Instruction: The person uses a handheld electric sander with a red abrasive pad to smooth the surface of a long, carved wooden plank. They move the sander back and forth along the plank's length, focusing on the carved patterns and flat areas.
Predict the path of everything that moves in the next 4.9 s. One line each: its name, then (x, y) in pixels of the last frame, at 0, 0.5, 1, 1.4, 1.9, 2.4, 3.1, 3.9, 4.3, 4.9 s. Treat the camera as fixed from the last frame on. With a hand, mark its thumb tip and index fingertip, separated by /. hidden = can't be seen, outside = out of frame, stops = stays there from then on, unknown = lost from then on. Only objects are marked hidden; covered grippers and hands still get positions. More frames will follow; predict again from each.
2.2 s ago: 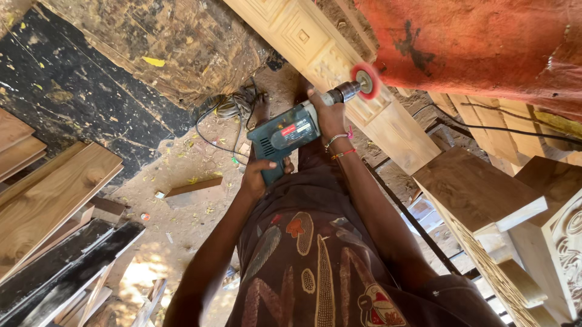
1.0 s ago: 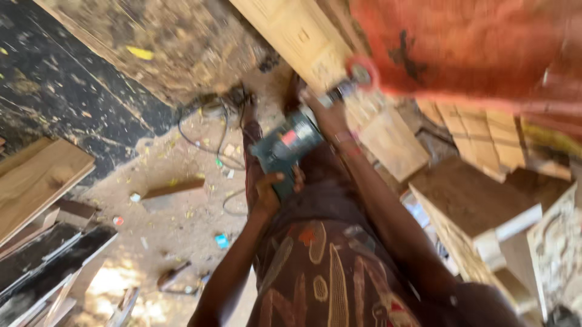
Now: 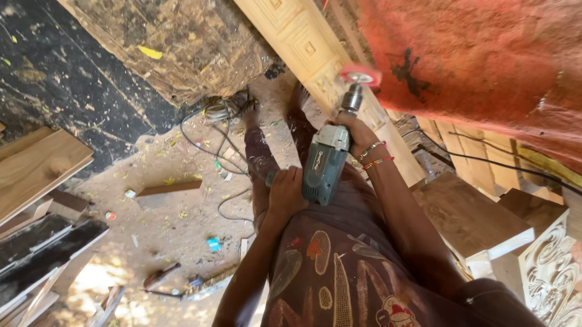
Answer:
teal electric drill with red abrasive wheel: (331, 149) (344, 145) (336, 159) (323, 145) (299, 156) (306, 167) (289, 159) (304, 150) (290, 142) (328, 163)
left hand: (303, 193)/(302, 173) (306, 183)/(308, 166) (311, 190)/(310, 172) (304, 190)/(299, 171) (262, 190)/(266, 166) (268, 203)/(271, 189) (273, 209)/(284, 198) (293, 208)/(299, 192) (274, 185)/(263, 175) (307, 193)/(305, 181)
right hand: (340, 117)/(337, 116) (347, 118)/(343, 120) (340, 126)/(338, 125) (321, 120)/(323, 119) (321, 133)/(316, 137) (332, 142)/(327, 145) (294, 124)/(307, 125) (313, 122)/(312, 114) (297, 106)/(292, 115) (325, 133)/(326, 130)

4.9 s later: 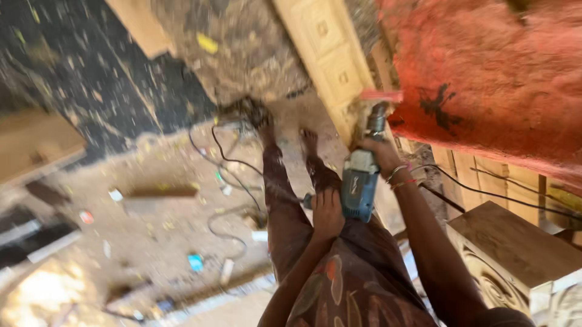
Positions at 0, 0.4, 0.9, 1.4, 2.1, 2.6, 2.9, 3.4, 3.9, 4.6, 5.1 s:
teal electric drill with red abrasive wheel: (362, 172) (361, 174) (355, 191) (380, 179) (356, 168) (360, 201) (331, 201) (332, 216) (324, 186) (345, 204) (373, 189)
left hand: (336, 201)/(335, 188) (345, 213)/(343, 199) (347, 223)/(339, 204) (365, 222)/(359, 201) (357, 210)/(342, 196) (336, 246)/(332, 220) (311, 247)/(309, 222) (294, 240)/(307, 212) (303, 221)/(306, 191) (331, 235)/(331, 217) (374, 236)/(363, 211)
right hand: (362, 140)/(361, 137) (356, 147)/(357, 146) (344, 157)/(352, 159) (375, 146)/(379, 147) (350, 139)/(357, 143) (369, 174)/(366, 173) (339, 171)/(338, 169) (360, 190)/(352, 192) (348, 157)/(341, 164) (354, 179)/(353, 181) (373, 170)/(379, 165)

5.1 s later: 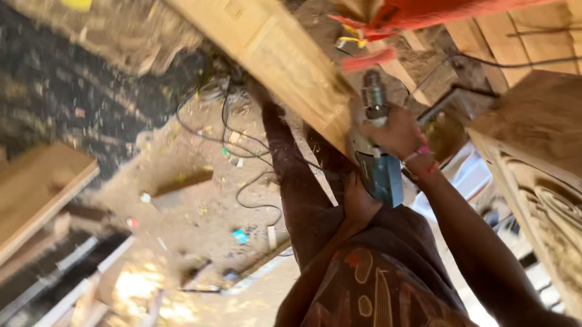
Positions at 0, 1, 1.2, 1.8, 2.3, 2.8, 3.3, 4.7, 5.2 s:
teal electric drill with red abrasive wheel: (376, 159) (365, 134) (363, 150) (335, 171) (281, 119) (290, 88) (301, 123) (245, 74) (236, 61)
left hand: (389, 212)/(371, 186) (376, 179)/(357, 159) (378, 185)/(356, 169) (307, 205)/(301, 179) (282, 178)/(264, 159) (281, 144)/(268, 128) (284, 178)/(278, 156) (244, 136)/(256, 120) (230, 128)/(222, 106)
right hand: (368, 136)/(377, 128) (345, 101)/(361, 98) (342, 122)/(352, 118) (343, 148)/(339, 139) (275, 73)/(283, 85) (282, 35)/(293, 52) (300, 79)/(306, 90) (242, 29)/(244, 36) (236, 2)/(231, 15)

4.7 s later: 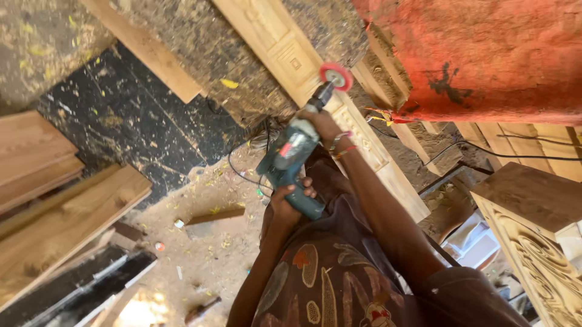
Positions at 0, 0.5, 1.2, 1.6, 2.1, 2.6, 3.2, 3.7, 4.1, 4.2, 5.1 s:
teal electric drill with red abrasive wheel: (297, 145) (291, 134) (250, 90) (273, 34) (273, 17) (282, 5) (280, 8) (272, 26) (254, 68) (247, 75) (264, 149)
left hand: (291, 189)/(300, 179) (275, 177)/(271, 159) (209, 102)/(224, 109) (231, 2)/(244, 23) outside/(241, 11) outside outside/(240, 6) (228, 18)/(234, 36) (203, 81)/(216, 88) (198, 93)/(213, 96) (252, 188)/(256, 177)
right hand: (300, 115)/(299, 116) (302, 101)/(295, 106) (272, 73)/(263, 75) (303, 44)/(292, 62) (313, 26)/(308, 36) (318, 13)/(303, 22) (314, 24)/(302, 31) (305, 31)/(296, 35) (290, 57)/(281, 58) (291, 60)/(277, 62) (291, 114)/(295, 117)

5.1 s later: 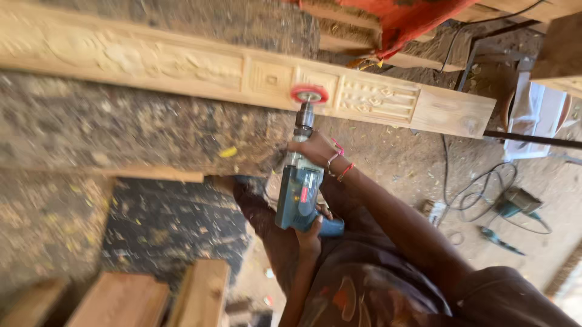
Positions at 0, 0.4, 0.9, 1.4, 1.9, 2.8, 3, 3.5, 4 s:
teal electric drill with red abrasive wheel: (301, 178) (332, 176) (321, 180) (341, 182) (337, 177) (344, 166) (330, 171) (344, 171) (366, 166)
left hand: (322, 213)/(316, 203) (359, 219)/(351, 208) (349, 219)/(342, 209) (362, 218)/(353, 206) (358, 214)/(349, 205) (362, 210)/(353, 201) (354, 209)/(345, 200) (357, 211)/(349, 201) (367, 201)/(353, 192)
right hand: (294, 136)/(298, 133) (317, 151)/(317, 145) (304, 148)/(317, 151) (329, 146)/(330, 142) (325, 143)/(328, 144) (334, 140)/(334, 131) (318, 138)/(319, 141) (340, 134)/(337, 139) (348, 136)/(347, 133)

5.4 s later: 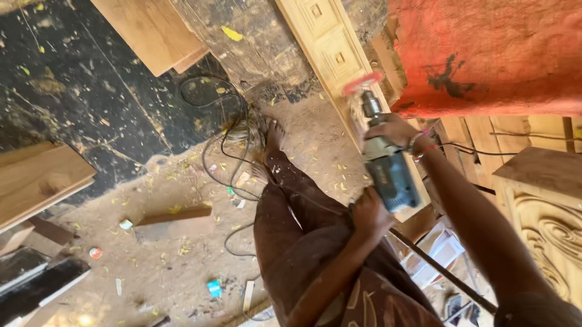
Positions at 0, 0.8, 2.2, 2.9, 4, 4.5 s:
teal electric drill with red abrasive wheel: (386, 162) (380, 157) (367, 122) outside (285, 110) (296, 109)
left hand: (388, 201)/(375, 183) (387, 200)/(371, 182) (361, 197)/(358, 183) outside (280, 146)/(275, 158) (282, 141)/(279, 149)
right hand: (373, 133)/(369, 130) (369, 134)/(356, 128) (399, 102)/(368, 93) (375, 19)/(360, 8) (297, 77)/(302, 94) (309, 75)/(308, 82)

